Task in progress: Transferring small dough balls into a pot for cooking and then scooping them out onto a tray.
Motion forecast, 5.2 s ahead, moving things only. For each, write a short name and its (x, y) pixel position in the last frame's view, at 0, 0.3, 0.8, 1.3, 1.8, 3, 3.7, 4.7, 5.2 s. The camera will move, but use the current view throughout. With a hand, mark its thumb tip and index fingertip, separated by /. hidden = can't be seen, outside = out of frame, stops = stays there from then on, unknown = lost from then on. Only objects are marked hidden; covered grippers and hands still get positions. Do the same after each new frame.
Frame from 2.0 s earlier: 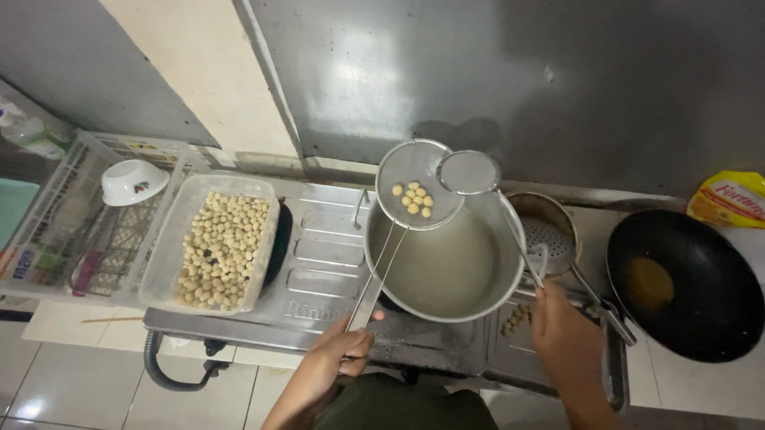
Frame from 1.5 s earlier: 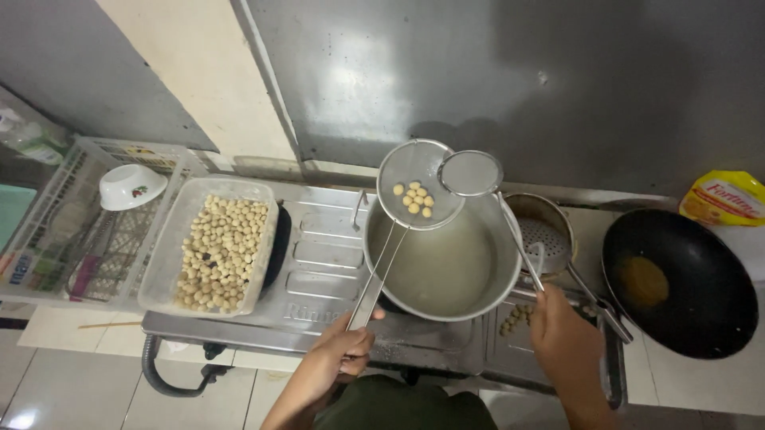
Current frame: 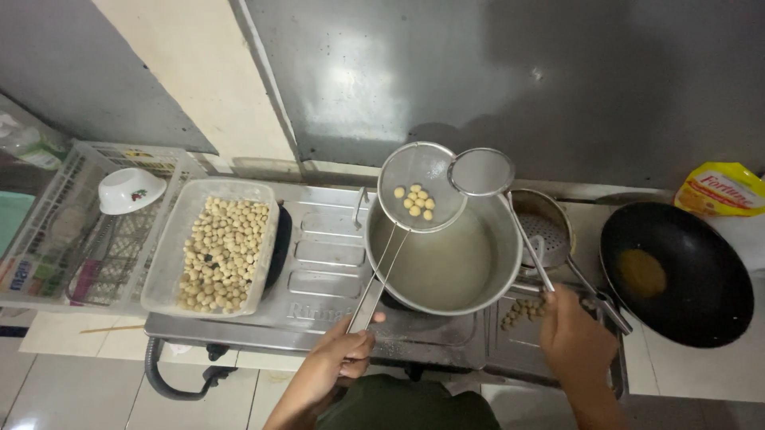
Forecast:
large mesh strainer: (422, 188) (419, 188) (418, 188) (415, 188) (416, 186) (427, 186) (455, 186) (611, 320) (578, 318)
small mesh skimmer: (482, 172) (479, 175) (470, 180) (475, 180) (472, 175) (489, 180) (548, 191) (674, 361) (613, 354)
bunch of small dough balls: (417, 202) (414, 202) (415, 201) (411, 202) (411, 200) (422, 199) (444, 200) (585, 320) (560, 322)
left hand: (360, 337)/(379, 318) (359, 336)/(379, 317) (359, 337)/(379, 318) (358, 336)/(379, 318) (358, 335)/(377, 316) (359, 335)/(380, 317) (369, 336)/(390, 320) (506, 387)/(517, 393) (492, 365)/(487, 360)
right hand: (551, 298)/(554, 291) (547, 296)/(550, 290) (540, 300)/(544, 289) (544, 293)/(546, 292) (545, 294)/(544, 289) (548, 307)/(551, 299) (585, 342)/(568, 338) outside outside

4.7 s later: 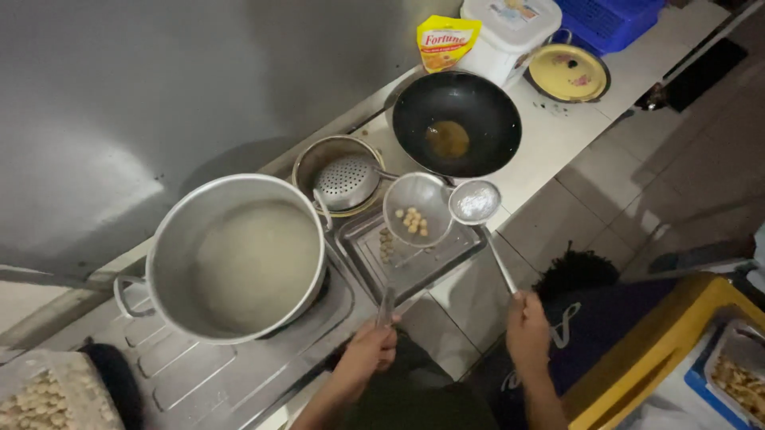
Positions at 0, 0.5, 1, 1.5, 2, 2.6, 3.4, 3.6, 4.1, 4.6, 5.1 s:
large mesh strainer: (417, 210) (416, 219) (415, 197) (346, 125) (155, 218) (110, 260) (138, 239) (141, 241) (138, 249) (152, 240) (154, 229)
small mesh skimmer: (475, 203) (455, 224) (476, 205) (464, 105) (258, 185) (244, 225) (250, 288) (256, 315) (243, 314) (270, 249) (244, 237)
bunch of small dough balls: (412, 221) (413, 231) (432, 258) stops
left hand: (387, 325)/(398, 321) (384, 309)/(382, 307) (391, 319)/(397, 310) (343, 341)/(352, 318) (239, 410)/(249, 385) outside/(230, 410) (233, 426)/(238, 397) (231, 427)/(238, 396) (230, 429)/(236, 401) (226, 429)/(236, 398) (222, 424)/(233, 394)
right hand: (517, 298)/(515, 296) (485, 289)/(488, 294) (515, 288)/(513, 286) (549, 223)/(539, 228) (389, 208)/(387, 219) (339, 238)/(342, 244) (314, 296)/(322, 282) (309, 299)/(322, 289) (320, 256)/(333, 263) (336, 270)/(347, 262) (323, 248)/(321, 236)

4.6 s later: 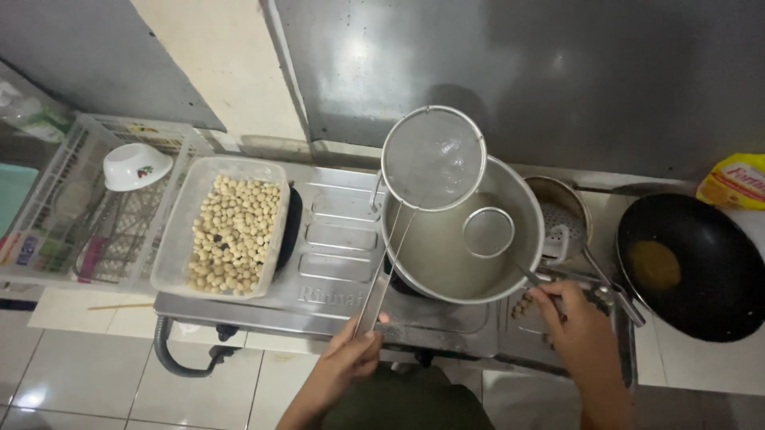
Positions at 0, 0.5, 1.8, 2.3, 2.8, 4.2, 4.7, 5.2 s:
large mesh strainer: (433, 159) (439, 152) (420, 138) (423, 153) (438, 172) (432, 168) (429, 168) (435, 171)
small mesh skimmer: (488, 233) (491, 212) (431, 235) (506, 225) (450, 169) (461, 240) (467, 206) (474, 206)
pair of small dough balls: hidden hidden (413, 232) (486, 222) (428, 173) (418, 185) (416, 187) (422, 189)
left hand: (369, 335)/(386, 319) (369, 329)/(385, 314) (375, 324)/(387, 305) (379, 316)/(392, 299) (390, 327)/(405, 311) (377, 332)/(394, 314) (377, 337)/(392, 318) (383, 338)/(398, 318)
right hand: (534, 298)/(544, 298) (558, 278)/(554, 263) (529, 263)/(512, 260) (636, 241)/(610, 243) (540, 190)/(524, 186) (545, 216)/(530, 225) (532, 202)/(521, 208) (527, 200)/(513, 208)

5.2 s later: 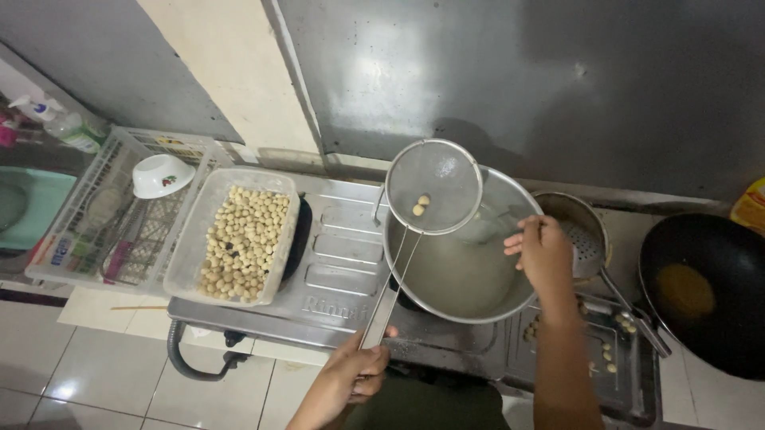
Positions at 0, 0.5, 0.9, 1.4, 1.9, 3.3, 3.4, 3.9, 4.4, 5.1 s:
large mesh strainer: (434, 188) (430, 189) (431, 191) (448, 205) (449, 214) (431, 186) (429, 186) (424, 187) (433, 188) (454, 210)
small mesh skimmer: (478, 222) (471, 214) (495, 216) (521, 234) (472, 193) (461, 249) (453, 246) (444, 223) (501, 239) (482, 208)
pair of small dough balls: (421, 205) (417, 207) (419, 209) (437, 220) (442, 227) (412, 205) (411, 205) (406, 206) (416, 207) (436, 225)
small dough ball: (477, 215) (486, 206) (495, 198) (524, 212) (457, 192) (421, 199) (421, 199) (417, 200) (424, 202) (444, 221)
small dough ball: hidden hidden hidden hidden hidden hidden hidden hidden (491, 222) (464, 198)
left hand: (378, 353)/(394, 333) (378, 355)/(395, 335) (382, 353)/(399, 335) (400, 353)/(417, 338) (404, 359)/(421, 343) (385, 353)/(401, 332) (384, 354)/(401, 333) (380, 355)/(398, 334) (389, 352)/(406, 332) (407, 364)/(422, 345)
right hand: (531, 217)/(519, 225) (535, 217)/(526, 222) (588, 252)/(572, 254) (639, 283)/(617, 287) (535, 272)/(524, 264) (527, 247)/(513, 257) (508, 240)/(497, 248) (501, 226)/(490, 231) (594, 285)/(579, 283) (561, 269)/(543, 276)

